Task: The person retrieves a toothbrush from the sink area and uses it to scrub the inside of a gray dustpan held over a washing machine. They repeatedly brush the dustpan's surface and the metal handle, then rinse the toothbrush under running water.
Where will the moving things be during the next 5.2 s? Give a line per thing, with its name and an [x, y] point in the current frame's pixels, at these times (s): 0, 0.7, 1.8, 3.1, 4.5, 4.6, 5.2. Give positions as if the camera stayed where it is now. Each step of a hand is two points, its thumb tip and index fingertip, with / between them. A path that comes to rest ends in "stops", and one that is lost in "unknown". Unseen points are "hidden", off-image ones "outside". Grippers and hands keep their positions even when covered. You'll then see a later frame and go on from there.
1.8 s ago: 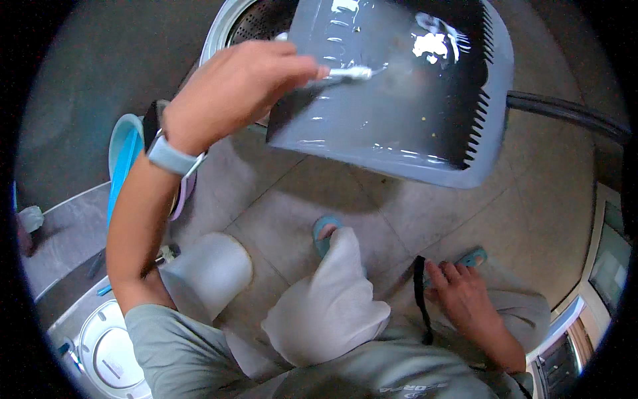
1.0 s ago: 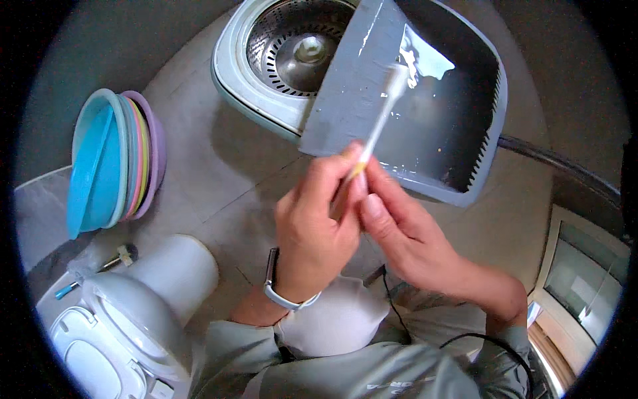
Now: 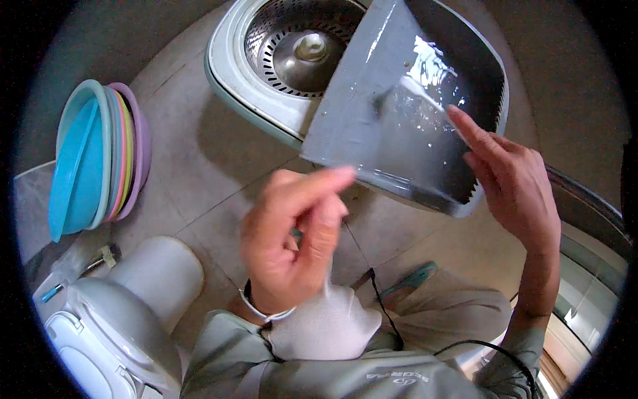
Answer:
white and yellow toothbrush: [437, 106] [358, 139] [357, 89] outside [446, 45] [433, 47] [421, 42]
left hand: [343, 209]/[349, 169] [291, 158]/[289, 147] [291, 167]/[293, 163] [303, 156]/[300, 165] [302, 154]/[298, 162] stops
right hand: [470, 168]/[448, 119] [425, 146]/[383, 114] [422, 116]/[387, 75] [430, 27]/outside [456, 89]/[449, 53] [449, 92]/[441, 55] [441, 94]/[430, 48]

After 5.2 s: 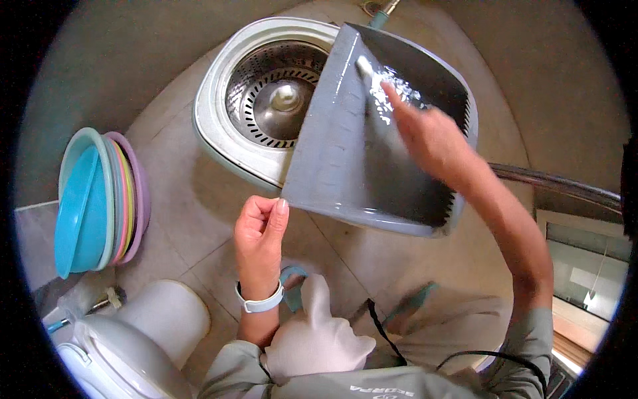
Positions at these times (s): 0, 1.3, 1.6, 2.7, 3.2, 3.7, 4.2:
white and yellow toothbrush: [379, 79] [347, 146] [411, 117] [398, 149] [385, 61] [355, 130] [348, 61]
right hand: [404, 124]/[388, 82] [398, 169]/[362, 143] [439, 135]/[416, 107] [440, 180]/[415, 148] [406, 95]/[393, 65] [391, 162]/[368, 125] [380, 98]/[360, 68]

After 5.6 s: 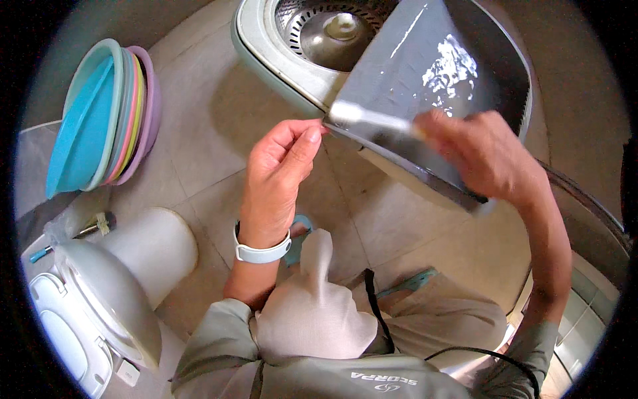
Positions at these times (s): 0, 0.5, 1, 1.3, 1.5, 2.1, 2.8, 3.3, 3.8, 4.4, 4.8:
white and yellow toothbrush: [397, 124] [383, 119] [400, 129] [395, 133] [407, 73] [417, 75] [479, 95] [433, 50] [445, 45] [406, 101] [426, 100]
left hand: [313, 127]/[323, 125] [315, 128]/[327, 124] [317, 133]/[329, 134] [310, 129]/[324, 127] [311, 131]/[325, 126] [312, 132]/[326, 125] [308, 135]/[323, 127] [305, 138]/[315, 129] [309, 139]/[321, 130] [316, 141]/[324, 134] [316, 140]/[324, 134]
right hand: [437, 140]/[429, 131] [418, 132]/[418, 124] [436, 140]/[429, 131] [428, 147]/[434, 140] [438, 94]/[440, 89] [443, 100]/[446, 92] [508, 100]/[503, 91] [463, 43]/[470, 45] [466, 45]/[473, 45] [433, 95]/[432, 92] [446, 97]/[457, 91]

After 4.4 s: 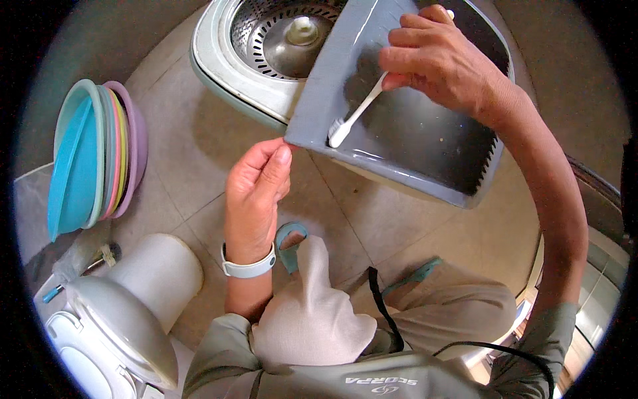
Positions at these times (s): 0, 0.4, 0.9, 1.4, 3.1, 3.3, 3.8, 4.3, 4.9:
white and yellow toothbrush: [375, 92] [393, 87] [425, 113] [361, 94] [391, 110] [425, 57] [442, 65] [422, 160] [380, 36]
left hand: [284, 149]/[293, 140] [284, 148]/[293, 139] [286, 150]/[294, 140] [283, 153]/[291, 144] [283, 137]/[285, 117] [287, 138]/[288, 116] [272, 129]/[277, 106] [427, 145]/[422, 129] [329, 35]/[372, 21]
right hand: [403, 80]/[401, 77] [414, 80]/[426, 72] [432, 106]/[445, 92] [379, 78]/[393, 64] [428, 105]/[426, 105] [456, 70]/[452, 64] [468, 82]/[472, 78] [419, 162]/[423, 144] [413, 305]/[418, 267]

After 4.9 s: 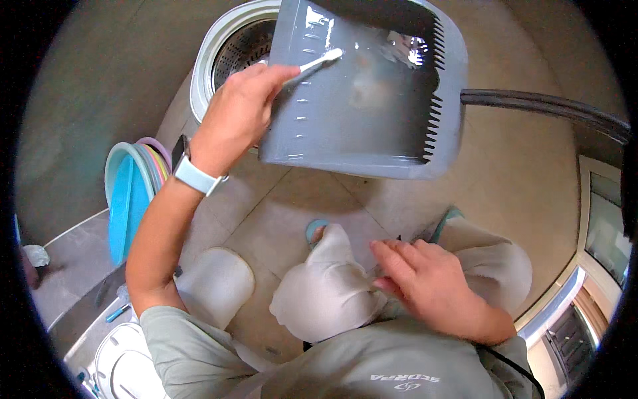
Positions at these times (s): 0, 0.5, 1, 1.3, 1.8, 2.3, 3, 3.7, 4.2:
white and yellow toothbrush: [304, 67] [273, 56] [278, 44] [298, 36] [324, 16] [315, 11] [272, 15] [256, 5] [247, 41]
left hand: [266, 85]/[292, 60] [230, 76]/[266, 57] [233, 66]/[269, 52] [258, 47]/[292, 35] [281, 20]/[316, 12] [275, 14]/[307, 5] [232, 28]/[265, 17] [227, 28]/[247, 8] [220, 69]/[238, 43]
right hand: [382, 280]/[378, 246] [380, 295]/[373, 262] [394, 282]/[376, 252] [392, 280]/[374, 249] [386, 276]/[370, 248] [383, 283]/[375, 249] [390, 278]/[375, 251] [391, 283]/[378, 254] [390, 284]/[378, 252]

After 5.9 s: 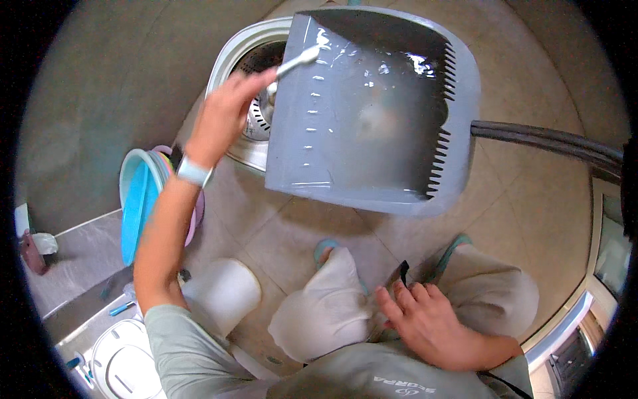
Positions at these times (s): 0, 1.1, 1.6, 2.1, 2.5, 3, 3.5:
white and yellow toothbrush: [283, 69] [281, 54] [295, 42] [297, 41] [274, 177] [289, 134] [323, 132]
left hand: [244, 97]/[273, 71] [251, 70]/[271, 50] [263, 60]/[284, 42] [261, 61]/[286, 43] [229, 188]/[266, 170] [242, 147]/[281, 129] [269, 144]/[314, 129]

